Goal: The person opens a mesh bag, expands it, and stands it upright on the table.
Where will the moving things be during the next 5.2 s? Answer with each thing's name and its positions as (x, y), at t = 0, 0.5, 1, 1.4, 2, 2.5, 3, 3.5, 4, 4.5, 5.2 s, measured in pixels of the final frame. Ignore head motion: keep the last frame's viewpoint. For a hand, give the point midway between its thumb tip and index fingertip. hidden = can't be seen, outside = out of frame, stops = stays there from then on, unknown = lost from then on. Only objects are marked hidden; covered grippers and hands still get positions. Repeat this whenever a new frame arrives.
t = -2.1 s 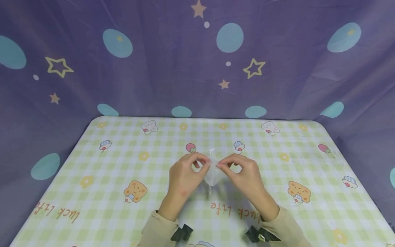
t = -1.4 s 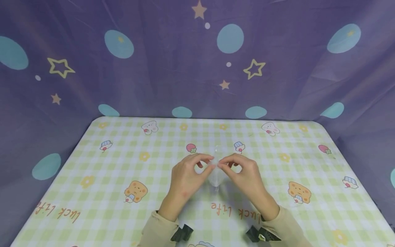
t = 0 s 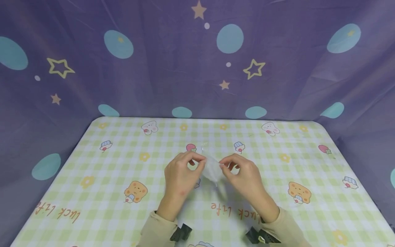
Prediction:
small translucent white mesh bag: (212, 168) (218, 169) (214, 173) (211, 166) (214, 164) (215, 171) (217, 174) (216, 175) (214, 167) (214, 167) (215, 163)
left hand: (200, 160) (208, 163) (205, 162) (200, 159) (201, 160) (204, 167) (209, 166) (207, 165) (201, 162) stops

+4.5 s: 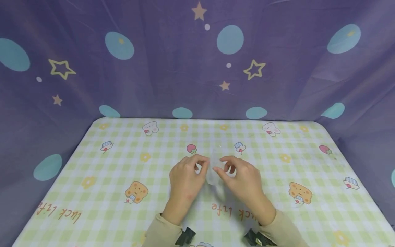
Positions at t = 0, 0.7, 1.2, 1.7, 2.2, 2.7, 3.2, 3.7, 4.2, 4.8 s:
small translucent white mesh bag: (215, 167) (215, 163) (216, 170) (217, 168) (209, 160) (208, 157) (211, 152) (218, 160) (217, 172) (219, 174)
left hand: (203, 161) (202, 162) (204, 163) (203, 161) (194, 154) (193, 154) (190, 150) (193, 151) (207, 160) (209, 165)
right hand: (214, 165) (222, 162) (219, 162) (221, 161) (221, 158) (217, 162) (226, 157) (228, 160) (225, 166) (222, 164)

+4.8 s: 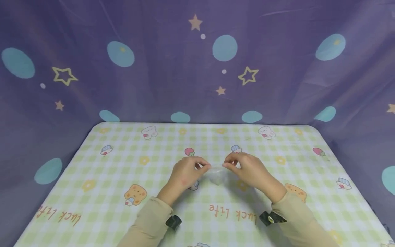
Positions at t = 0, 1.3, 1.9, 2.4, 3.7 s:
small translucent white mesh bag: (216, 175) (216, 172) (215, 170) (215, 169) (215, 166)
left hand: (206, 167) (210, 166) (204, 161) (203, 164) (206, 156)
right hand: (219, 166) (214, 161) (219, 164) (220, 166) (219, 156)

